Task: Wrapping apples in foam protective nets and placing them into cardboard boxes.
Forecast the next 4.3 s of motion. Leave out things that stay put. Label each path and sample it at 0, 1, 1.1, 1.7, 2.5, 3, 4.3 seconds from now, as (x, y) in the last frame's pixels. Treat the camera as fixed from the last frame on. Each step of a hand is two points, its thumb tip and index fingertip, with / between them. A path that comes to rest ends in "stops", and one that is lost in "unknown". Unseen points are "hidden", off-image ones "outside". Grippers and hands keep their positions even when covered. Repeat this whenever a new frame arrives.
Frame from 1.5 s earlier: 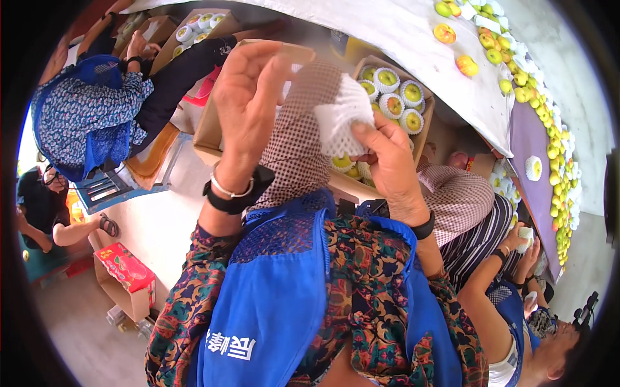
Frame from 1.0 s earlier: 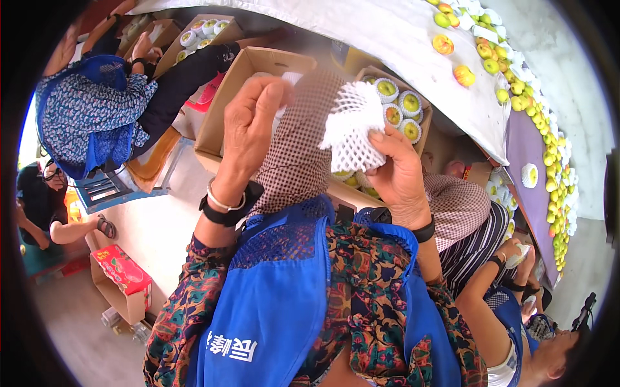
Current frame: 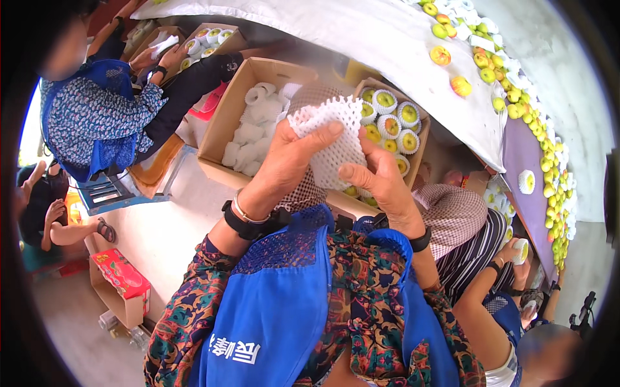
white foam net sleeve: (331, 138) (328, 147) (327, 147) (342, 153) (372, 166) (396, 164) hidden
left hand: (339, 129)/(348, 118) (330, 97)/(350, 99) (327, 96)/(348, 98) (376, 161)/(390, 124) (427, 182)/(446, 153) (437, 56)/(473, 78) (452, 265)/(478, 237)
right hand: (342, 165)/(334, 143) (316, 187)/(316, 185) (315, 187)/(315, 185) (291, 190)/(294, 167) (312, 175)/(332, 152) (348, 175)/(351, 140) (406, 227)/(371, 195)

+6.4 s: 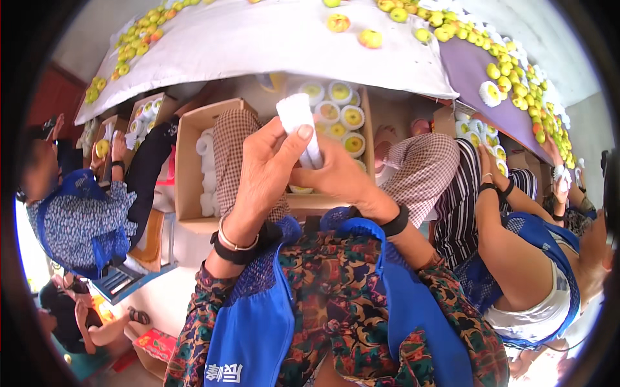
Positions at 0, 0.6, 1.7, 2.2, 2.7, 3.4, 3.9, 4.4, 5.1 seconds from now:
white foam net sleeve: (300, 129) (294, 136) (287, 152) (290, 153) (304, 155) (298, 156) (298, 149) (286, 153) (290, 150)
left hand: (309, 129)/(314, 122) (282, 129)/(295, 134) (296, 141)/(291, 128) (287, 129)/(296, 129) (306, 134)/(315, 130) (292, 123)/(307, 127) (290, 117)/(300, 115) (287, 130)/(310, 139) (306, 124)/(307, 125)
right hand: (288, 171)/(289, 148) (314, 138)/(296, 144) (288, 191)/(283, 174) (289, 203)/(281, 197) (291, 197)/(288, 184) (289, 191)/(291, 190) (291, 184)/(287, 173) (285, 190)/(286, 162) (261, 161)/(260, 148)

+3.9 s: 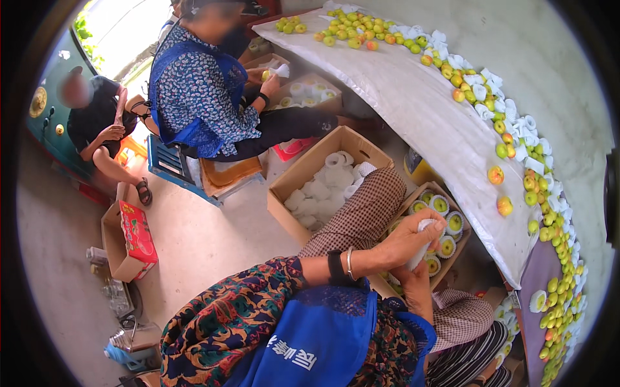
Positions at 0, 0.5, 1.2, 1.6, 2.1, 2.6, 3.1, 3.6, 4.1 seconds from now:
white foam net sleeve: (421, 245) (418, 243) (413, 238) (439, 207) (429, 203) (432, 201) (440, 236) (446, 239) (448, 234)
yellow apple with red blush: (505, 206) (505, 206) (505, 206) (505, 206) (502, 207) (499, 226) (451, 287) (452, 282) (455, 274)
left hand: (442, 225)/(443, 227) (446, 238)/(446, 253) (445, 237)/(441, 237) (434, 219)/(434, 219) (430, 211)/(431, 210) (436, 211)/(436, 208) (440, 252)/(437, 236) (429, 254)/(443, 243) (432, 266)/(442, 250)
right hand: (394, 260)/(394, 250) (386, 260)/(402, 243) (383, 224)/(390, 215) (419, 236)/(429, 218) (498, 209)/(514, 219) (491, 227)/(496, 224) (451, 298)/(449, 274) (452, 293)/(452, 269) (451, 289)/(459, 265)

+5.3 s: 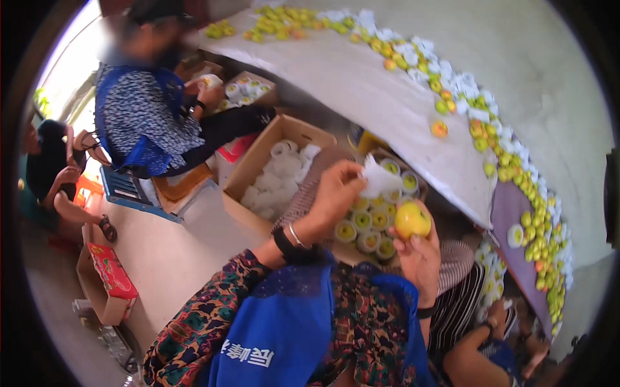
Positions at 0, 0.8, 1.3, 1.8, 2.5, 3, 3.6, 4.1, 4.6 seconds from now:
white foam net sleeve: (380, 178) (383, 196) (376, 197) (375, 197) (375, 189) (385, 194) (378, 199) (383, 206) (389, 208)
yellow apple with red blush: (413, 221) (407, 211) (398, 215) (396, 215) (386, 220) (389, 214) (392, 210) (395, 223) (393, 223)
left hand: (367, 181)/(366, 175) (376, 191)/(378, 191) (368, 198)/(372, 192) (369, 197)/(370, 194) (370, 192)/(369, 186) (376, 196)/(378, 191) (371, 191)/(372, 189) (375, 199)/(379, 195) (378, 209)/(380, 205)
right hand: (416, 234)/(418, 203) (423, 217)/(403, 200) (399, 222)/(396, 202) (408, 216)/(392, 207) (391, 237)/(391, 203) (388, 227)/(394, 199) (386, 221)/(395, 199) (402, 237)/(397, 208) (392, 234)/(396, 211)

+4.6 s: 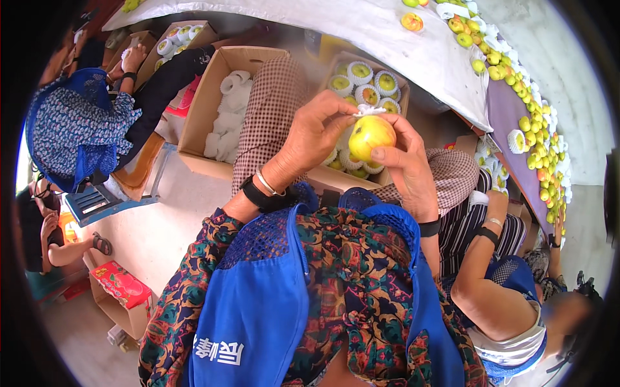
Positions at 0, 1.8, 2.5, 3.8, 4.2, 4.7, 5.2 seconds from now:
white foam net sleeve: (364, 116) (334, 92) (351, 88) (336, 88) (352, 90) stops
yellow apple with red blush: (372, 138) (345, 114) (361, 110) (342, 110) stops
left hand: (350, 119)/(352, 113) (337, 88)/(356, 94) (361, 98)/(360, 94) (334, 89)/(349, 94) (354, 116)/(333, 74) (351, 97)/(351, 85) (362, 116)/(362, 99)
right hand: (375, 150)/(374, 117) (355, 131)/(360, 88) (368, 128)/(379, 110) (344, 120)/(356, 94) (354, 117)/(373, 101) (353, 123)/(371, 106) (354, 127)/(365, 104)

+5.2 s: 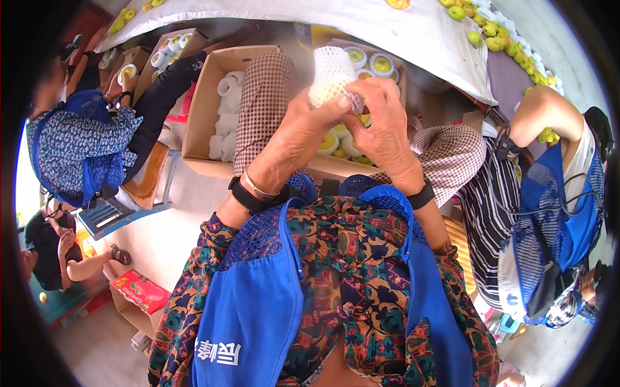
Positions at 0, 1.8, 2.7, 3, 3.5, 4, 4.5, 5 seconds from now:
white foam net sleeve: (334, 75) (339, 98) (333, 99) (338, 104) (343, 99) (341, 100) (331, 102) (332, 111)
yellow apple with red blush: (331, 94) (336, 107) (326, 112) (331, 113) (329, 110) (333, 108) (332, 105) (333, 115)
left hand: (348, 101)/(351, 84) (329, 108)/(325, 75) (340, 139)/(332, 78) (344, 147)/(338, 87) (345, 143)/(339, 96) (344, 133)/(331, 91) (351, 125)/(337, 96) (347, 138)/(343, 104)
right hand: (345, 114)/(352, 88) (336, 129)/(357, 87) (370, 100)/(387, 58) (358, 100)/(367, 73) (357, 118)/(364, 85) (351, 115)/(364, 97) (345, 114)/(334, 92) (342, 125)/(326, 103)

